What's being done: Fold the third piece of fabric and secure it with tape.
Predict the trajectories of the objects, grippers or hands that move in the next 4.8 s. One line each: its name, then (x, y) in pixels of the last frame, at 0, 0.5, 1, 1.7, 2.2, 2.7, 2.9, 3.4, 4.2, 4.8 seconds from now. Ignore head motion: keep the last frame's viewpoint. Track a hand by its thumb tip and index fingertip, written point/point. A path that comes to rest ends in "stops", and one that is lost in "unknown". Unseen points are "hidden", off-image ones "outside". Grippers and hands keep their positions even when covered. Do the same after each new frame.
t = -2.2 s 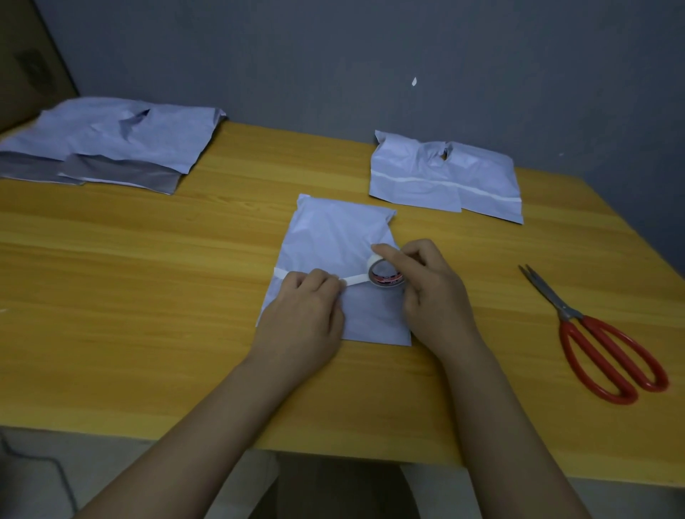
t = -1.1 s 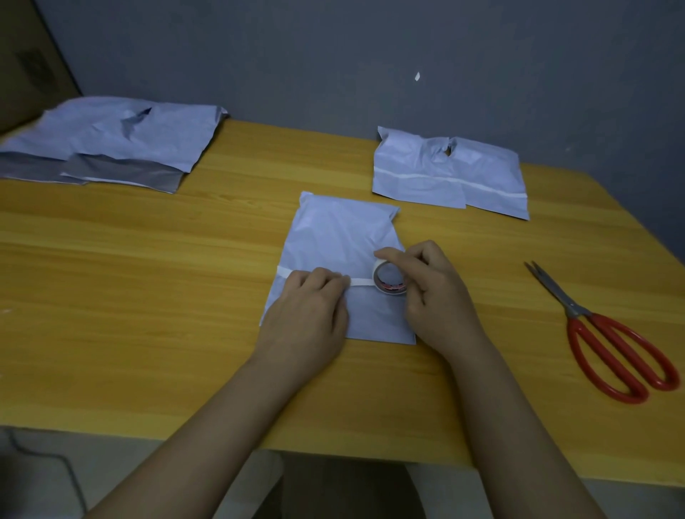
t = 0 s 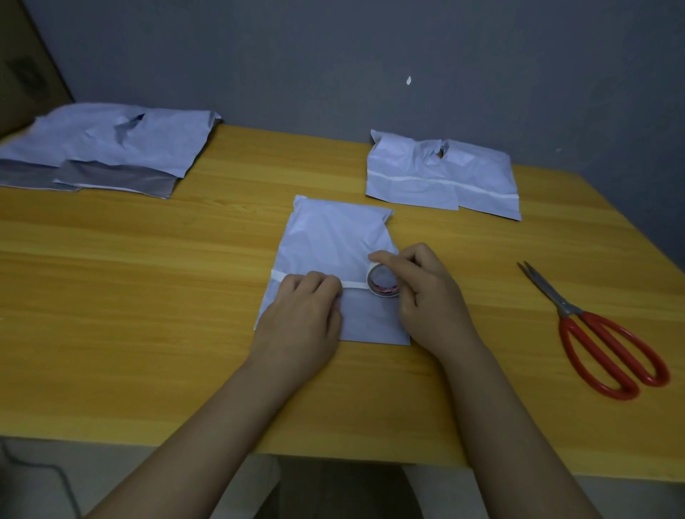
left hand: (335, 301)/(336, 297) (336, 298)/(339, 284) (346, 303)/(340, 290) (359, 301)/(346, 282) (360, 301)/(337, 304) (374, 298)/(361, 284) (365, 305)/(352, 296) (372, 297)/(361, 290) (372, 309)/(358, 293) (369, 313)/(363, 264)
right hand: (406, 274)/(372, 250) (408, 276)/(373, 252) (406, 275)/(372, 251) (409, 278)/(372, 253) (408, 278)/(372, 251) (406, 278)/(372, 252) (404, 278)/(369, 251) (396, 283)/(384, 228) (393, 272)/(388, 261) (399, 274)/(382, 249)

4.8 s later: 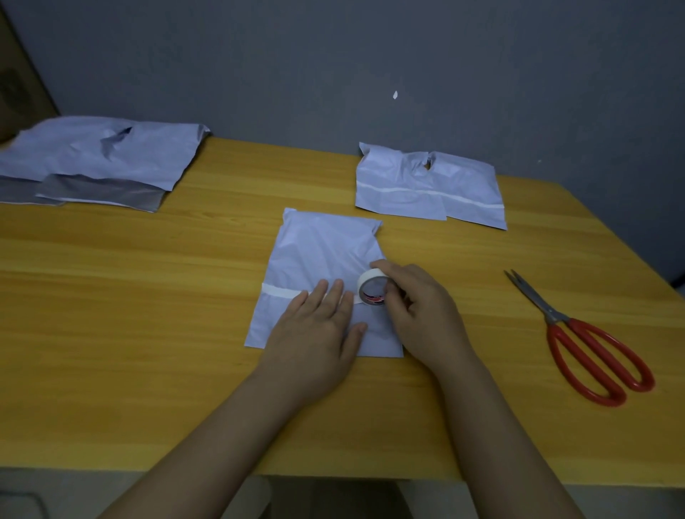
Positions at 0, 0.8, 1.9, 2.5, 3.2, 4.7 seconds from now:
small white tape roll: (376, 286) (393, 286) (398, 291) stops
left hand: (360, 325)/(354, 275) (361, 326)/(354, 278) (361, 327)/(354, 276) (363, 328)/(359, 278) (357, 305)/(352, 302) (379, 310)/(358, 319)
right hand: (389, 285)/(372, 261) (405, 277)/(394, 263) (421, 289)/(394, 273) (416, 289)/(394, 272) (418, 287)/(397, 271) (414, 290)/(395, 266)

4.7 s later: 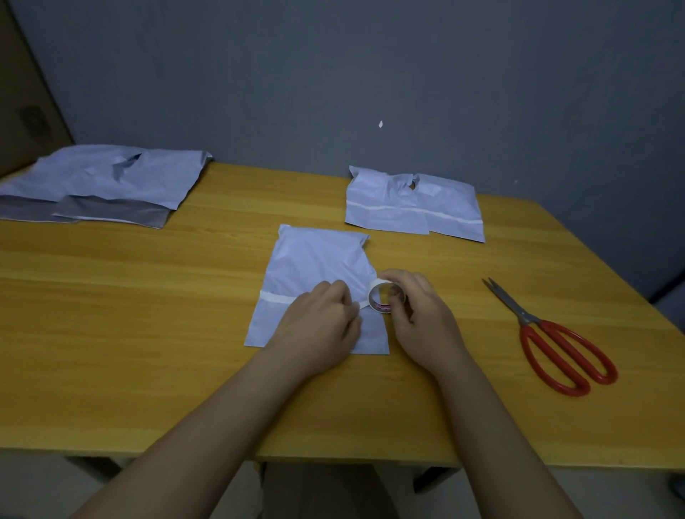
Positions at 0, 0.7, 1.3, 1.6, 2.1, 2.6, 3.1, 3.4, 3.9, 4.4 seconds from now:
lavender plastic mailer bag: (319, 288) (318, 289) (317, 288) (319, 289) (323, 287) (322, 289) (322, 290) (322, 290) (330, 299) (337, 304)
small white tape roll: (386, 296) (390, 298) (399, 301) (399, 301) (400, 300) (398, 300) (399, 300) (397, 301) (407, 296) (413, 287)
left hand: (363, 311)/(347, 322) (361, 314)/(351, 319) (363, 309)/(360, 302) (376, 321)/(355, 321) (387, 330)/(372, 288) (395, 325)/(367, 311) (371, 327)/(380, 291) (383, 326)/(377, 296) (381, 321)/(385, 302) (399, 311)/(394, 302)
right hand: (396, 295)/(378, 273) (399, 290)/(384, 274) (421, 301)/(389, 280) (418, 302)/(388, 280) (419, 301)/(389, 277) (420, 301)/(388, 278) (419, 302)/(390, 276) (415, 299)/(385, 274) (419, 288)/(409, 277) (423, 275)/(408, 269)

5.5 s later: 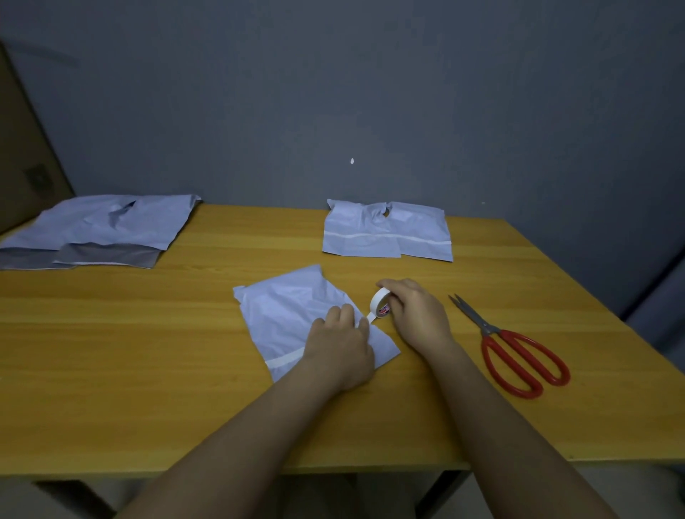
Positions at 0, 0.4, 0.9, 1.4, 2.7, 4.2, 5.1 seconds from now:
small white tape roll: (382, 303) (385, 304) (385, 304) (388, 303) (385, 282) (388, 264) (482, 324)
red-handled scissors: (508, 347) (508, 347) (498, 348) (464, 356) (421, 332) (429, 335) (531, 345)
left hand: (366, 334)/(365, 305) (368, 338)/(366, 313) (363, 323)/(360, 306) (384, 292)/(379, 313) (383, 270)/(384, 279) (383, 256)/(385, 266) (481, 320)/(485, 323)
right hand: (392, 293)/(378, 279) (460, 313)/(459, 290) (493, 352)/(511, 365) (437, 364)/(464, 359) (392, 330)/(427, 342) (402, 328)/(440, 348) (489, 318)/(475, 302)

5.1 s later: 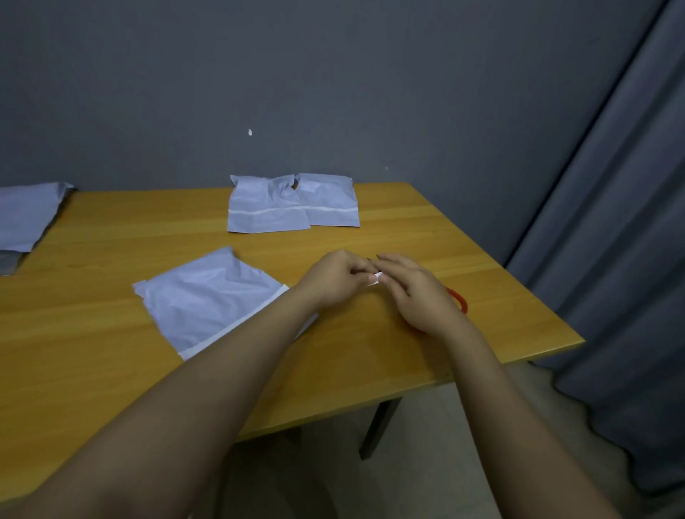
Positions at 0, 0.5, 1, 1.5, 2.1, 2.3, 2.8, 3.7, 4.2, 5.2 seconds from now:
small white tape roll: (375, 279) (364, 283) (353, 287) stops
left hand: (375, 276)/(380, 278) (253, 292)/(256, 296) (186, 362)/(183, 339) (192, 361)/(182, 324) (196, 362)/(188, 326) (198, 362)/(189, 326) (200, 363)/(188, 334) (197, 364)/(187, 334) (197, 365)/(187, 332) (198, 363)/(185, 328)
right hand: (381, 274)/(370, 261) (321, 288)/(320, 281) (220, 345)/(199, 331) (200, 371)/(172, 346) (199, 366)/(187, 334) (202, 353)/(191, 328) (217, 356)/(210, 323) (255, 317)/(255, 300) (241, 309)/(240, 284) (263, 326)/(247, 305)

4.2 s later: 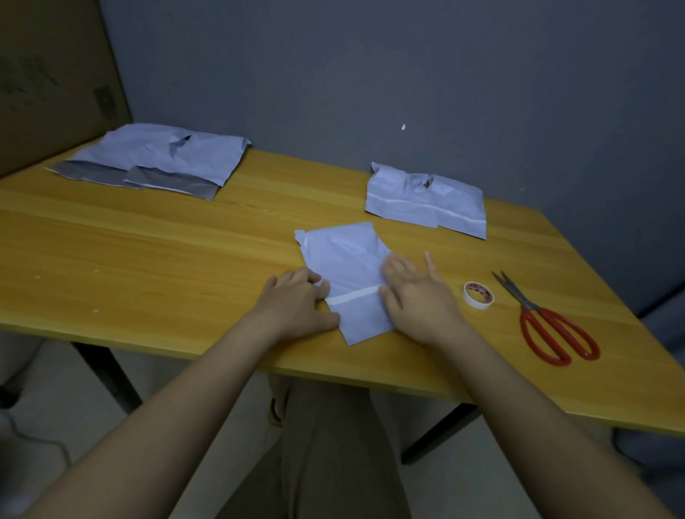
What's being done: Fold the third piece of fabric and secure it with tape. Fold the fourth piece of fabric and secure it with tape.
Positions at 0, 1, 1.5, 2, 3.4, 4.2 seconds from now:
lavender plastic mailer bag: (362, 279) (360, 279) (361, 280) (364, 279) (338, 180) (338, 180)
lavender plastic mailer bag: (194, 164) (194, 164) (194, 164) (194, 164) (200, 156) (255, 230)
left hand: (341, 313)/(331, 285) (342, 312)/(331, 281) (342, 313)/(331, 281) (330, 260)/(328, 245) (241, 160)/(243, 153) (240, 199)/(240, 184)
right hand: (385, 280)/(383, 259) (397, 301)/(382, 279) (415, 290)/(403, 280) (361, 254)/(348, 215) (254, 166)/(253, 161) (300, 219)/(271, 217)

